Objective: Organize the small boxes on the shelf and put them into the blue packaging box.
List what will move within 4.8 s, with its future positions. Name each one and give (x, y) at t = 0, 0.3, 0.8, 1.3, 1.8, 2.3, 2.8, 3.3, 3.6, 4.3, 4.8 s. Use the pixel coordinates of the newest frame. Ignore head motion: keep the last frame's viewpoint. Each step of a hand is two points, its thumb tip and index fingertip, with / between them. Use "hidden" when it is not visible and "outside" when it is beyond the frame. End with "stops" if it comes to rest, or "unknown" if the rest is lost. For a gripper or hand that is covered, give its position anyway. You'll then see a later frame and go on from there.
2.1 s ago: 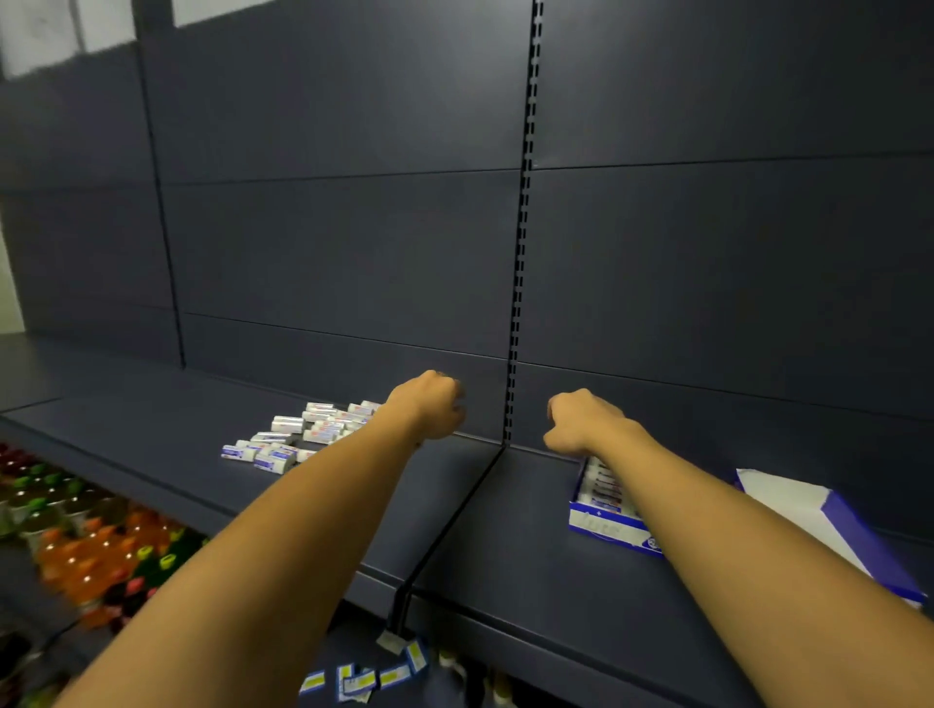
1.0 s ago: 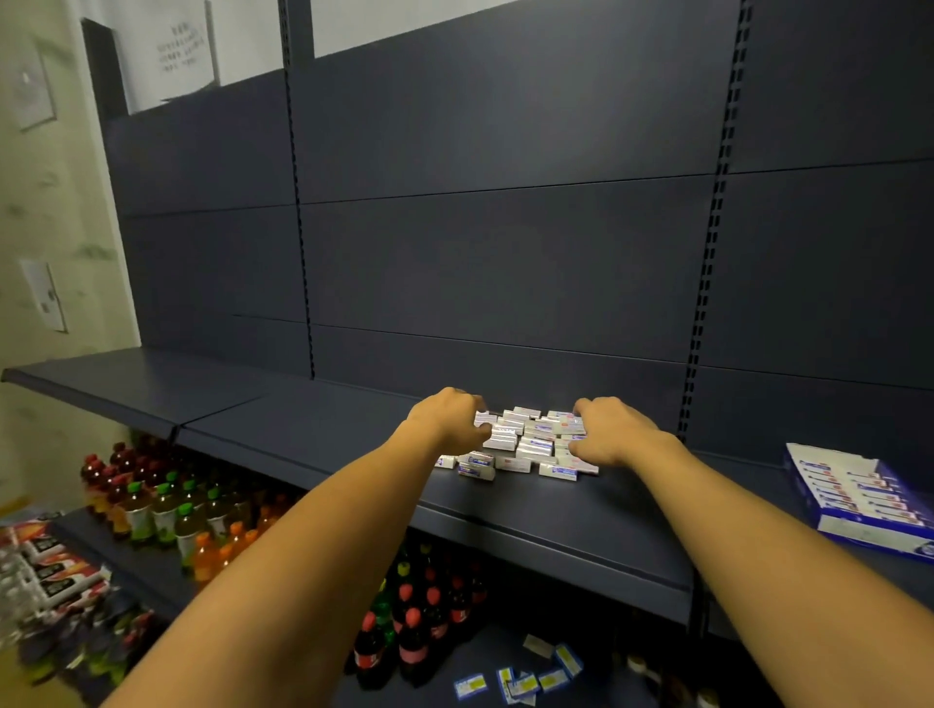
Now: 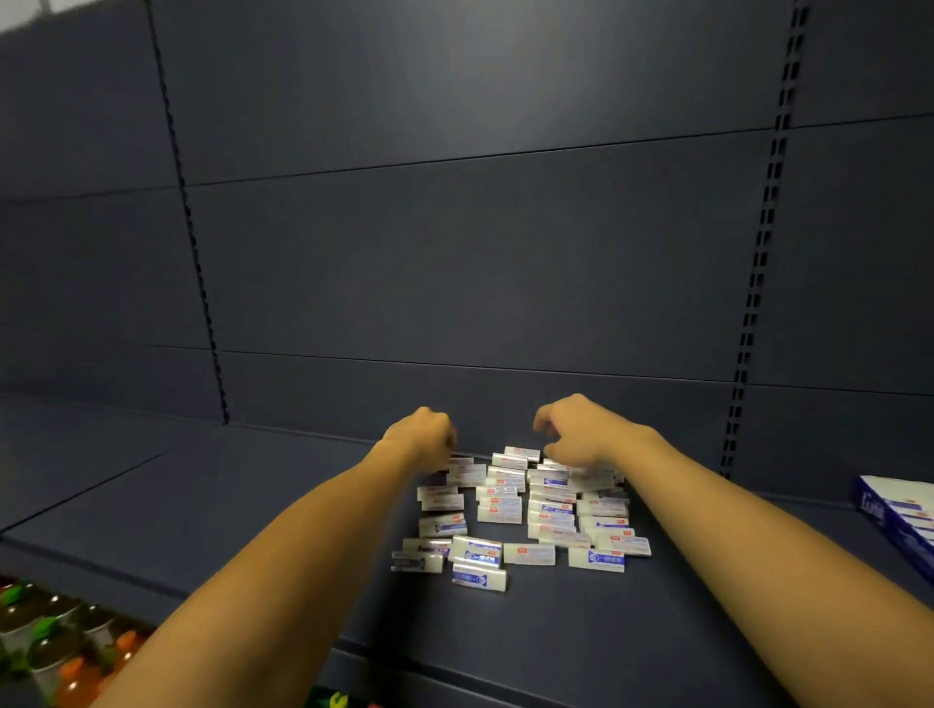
small white box with blue label: hidden (461, 462) (435, 460) (402, 441) (382, 448) (399, 416) (478, 434) (585, 456) (679, 500) (925, 572) (925, 509)
small white box with blue label: (467, 470) (467, 470) (467, 470) (467, 470) (466, 472) (470, 428) (549, 451) (709, 508) (888, 580) outside outside
left hand: (436, 445)/(449, 448) (451, 457)/(458, 456) (430, 460)/(436, 444) (392, 442)/(400, 433) (372, 449)/(378, 442) (388, 418)/(394, 410) (466, 439)/(476, 432) (562, 456)/(577, 451) (648, 500)/(664, 492) (869, 558)/(889, 557) (910, 511)/(901, 499)
right hand: (552, 450)/(535, 425) (547, 449)/(531, 432) (505, 447)/(492, 440) (475, 465)/(469, 461) (472, 467)/(469, 466) (477, 442)/(477, 428) (560, 462)/(560, 448) (718, 524)/(726, 509) (892, 599)/(921, 586) outside outside

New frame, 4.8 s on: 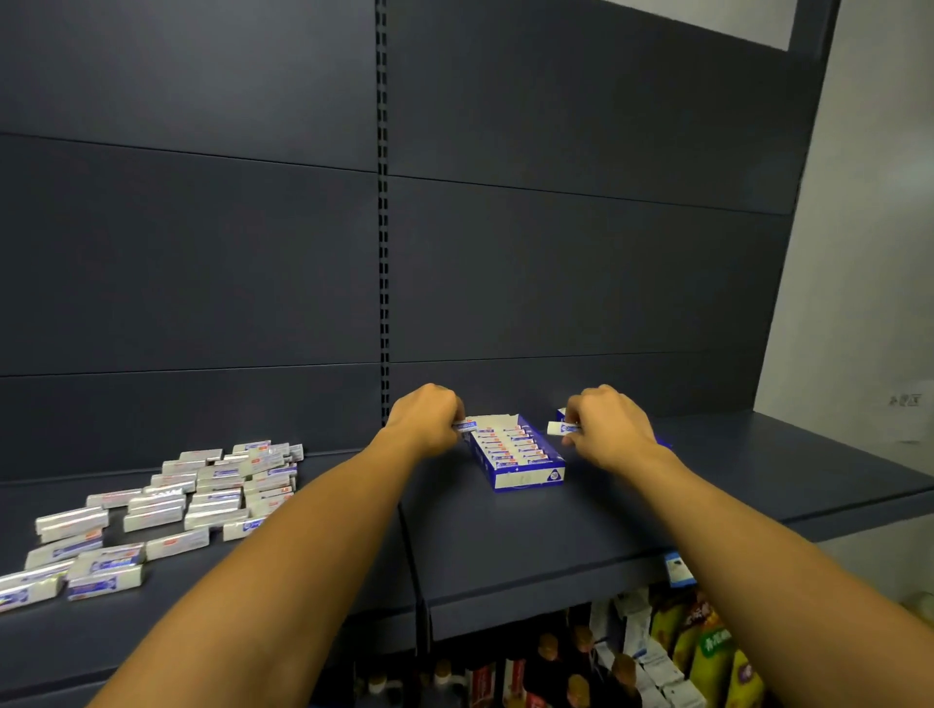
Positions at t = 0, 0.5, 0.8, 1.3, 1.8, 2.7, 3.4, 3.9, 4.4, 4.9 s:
small white box with blue label: (464, 425) (465, 405) (482, 406) (487, 420) (483, 427) (483, 425) (483, 425) hidden hidden hidden
small white box with blue label: (563, 428) (530, 406) (523, 406) (514, 408) (513, 410) (511, 423) (512, 422) hidden hidden hidden
left hand: (457, 427)/(456, 422) (452, 408)/(458, 401) (468, 409)/(477, 405) (476, 420)/(481, 415) (473, 424)/(477, 418) (448, 415)/(453, 406) (435, 422)/(437, 420) (366, 437)/(359, 433) (249, 477)/(246, 464) (105, 543)/(113, 536)
right hand: (564, 433)/(570, 417) (528, 410)/(532, 397) (518, 411)/(520, 399) (508, 412)/(510, 404) (506, 413)/(508, 404) (502, 426)/(503, 414) (508, 402)/(506, 394) (476, 410)/(465, 398) (399, 442)/(385, 438) (317, 474)/(305, 470)

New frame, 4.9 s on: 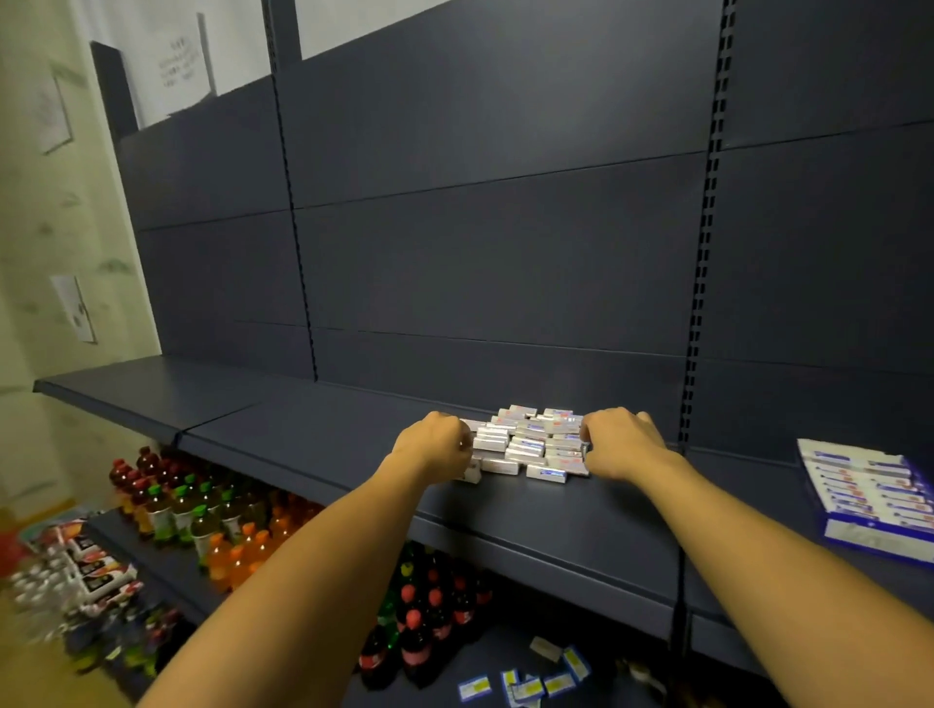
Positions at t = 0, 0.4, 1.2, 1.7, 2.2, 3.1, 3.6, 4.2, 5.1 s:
small white box with blue label: hidden hidden (475, 429) (466, 417) (452, 408) (512, 383) (589, 406) (717, 442) (838, 442)
small white box with blue label: hidden hidden hidden (497, 427) (491, 425) (538, 397) (633, 414) (821, 479) outside
left hand: (458, 450)/(463, 448) (457, 428)/(466, 424) (467, 423)/(474, 421) (455, 414)/(464, 405) (440, 407)/(449, 402) (499, 386)/(504, 382) (572, 405)/(584, 403) (700, 444)/(707, 429) (824, 447)/(827, 435)
right hand: (597, 449)/(588, 443) (562, 421)/(551, 413) (525, 404)/(518, 403) (501, 421)/(502, 423) (506, 418)/(502, 423) (540, 398)/(539, 394) (645, 414)/(645, 413) (844, 481)/(838, 469) outside

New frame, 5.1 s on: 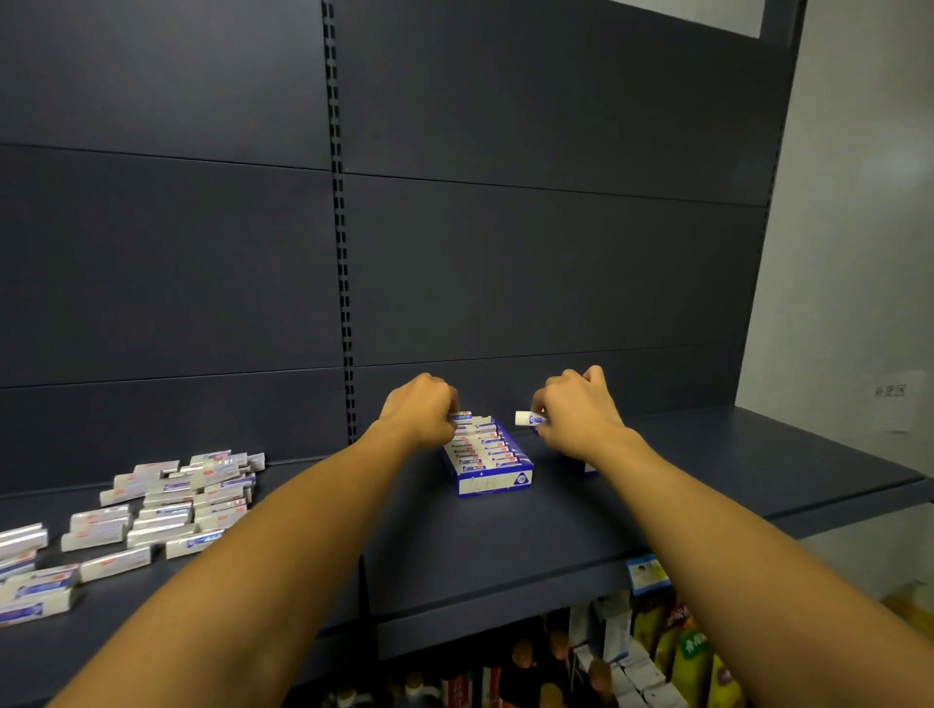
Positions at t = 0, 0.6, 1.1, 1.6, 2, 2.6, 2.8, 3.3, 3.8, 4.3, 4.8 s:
small white box with blue label: (458, 416) (457, 399) (457, 415) (455, 429) (457, 435) (456, 431) (455, 431) (452, 429) (452, 429) (452, 429) hidden
small white box with blue label: (531, 419) (501, 401) (486, 409) (483, 412) (483, 411) (490, 410) (490, 411) (484, 425) (481, 426) (485, 422) hidden
left hand: (451, 423)/(451, 413) (450, 397)/(452, 390) (450, 415)/(455, 405) (450, 427)/(451, 414) (454, 434)/(454, 419) (454, 432)/(454, 418) (454, 431)/(454, 421) (420, 418)/(428, 407) (415, 423)/(421, 403) (417, 426)/(421, 413) (376, 432)/(370, 426)
right hand: (543, 415)/(535, 411) (501, 400)/(497, 393) (487, 411)/(483, 401) (482, 415)/(482, 403) (483, 414)/(482, 401) (487, 413)/(487, 399) (488, 415)/(488, 400) (480, 426)/(477, 414) (480, 432)/(478, 420) (486, 401)/(485, 400) (452, 414)/(447, 406)

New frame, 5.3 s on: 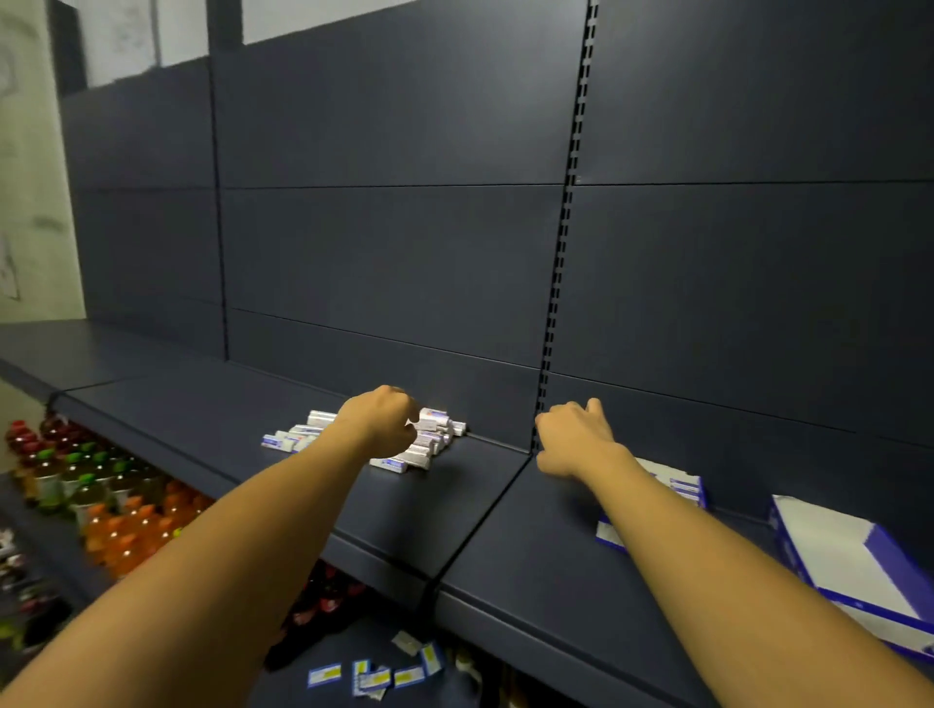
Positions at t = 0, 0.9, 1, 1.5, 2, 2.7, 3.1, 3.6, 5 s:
small white box with blue label: hidden hidden hidden (320, 414) (326, 418) (324, 412) (321, 406) (328, 394) (447, 436)
small white box with blue label: hidden hidden hidden (361, 423) (361, 423) (361, 423) (354, 421) (352, 408) (487, 463)
left hand: (408, 424)/(416, 415) (264, 411)/(276, 414) (272, 409)/(285, 409) (302, 394)/(315, 394) (316, 410)/(323, 411) (312, 407)/(318, 409) (308, 402)/(317, 401) (315, 392)/(322, 390) (420, 424)/(438, 427)
right hand: (546, 446)/(551, 443) (394, 439)/(395, 438) (390, 428)/(391, 428) (388, 389)/(389, 390) (386, 393)/(384, 396) (365, 420)/(373, 419) (362, 416)/(367, 419) (351, 408)/(357, 402) (492, 465)/(502, 467)

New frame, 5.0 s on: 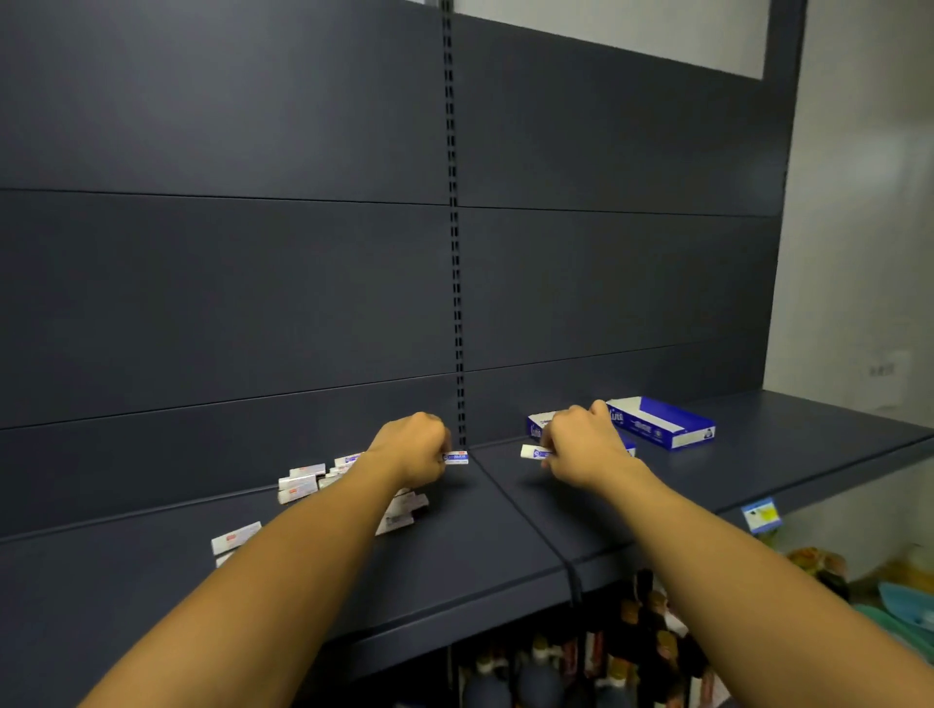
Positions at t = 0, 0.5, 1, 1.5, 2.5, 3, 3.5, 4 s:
small white box with blue label: (454, 457) (542, 459) (585, 438) (579, 409) (554, 412) (550, 427) stops
small white box with blue label: (536, 453) (638, 460) (687, 445) (661, 413) (586, 403) (577, 410) stops
left hand: (433, 457)/(443, 453) (528, 461)/(533, 456) (580, 439)/(576, 432) (579, 411)/(572, 405) (546, 413)/(547, 408) (544, 428)/(546, 420) stops
right hand: (547, 450)/(548, 449) (648, 458)/(645, 450) (694, 444)/(693, 439) (666, 412)/(667, 410) (587, 405)/(585, 396) (577, 410)/(575, 401) stops

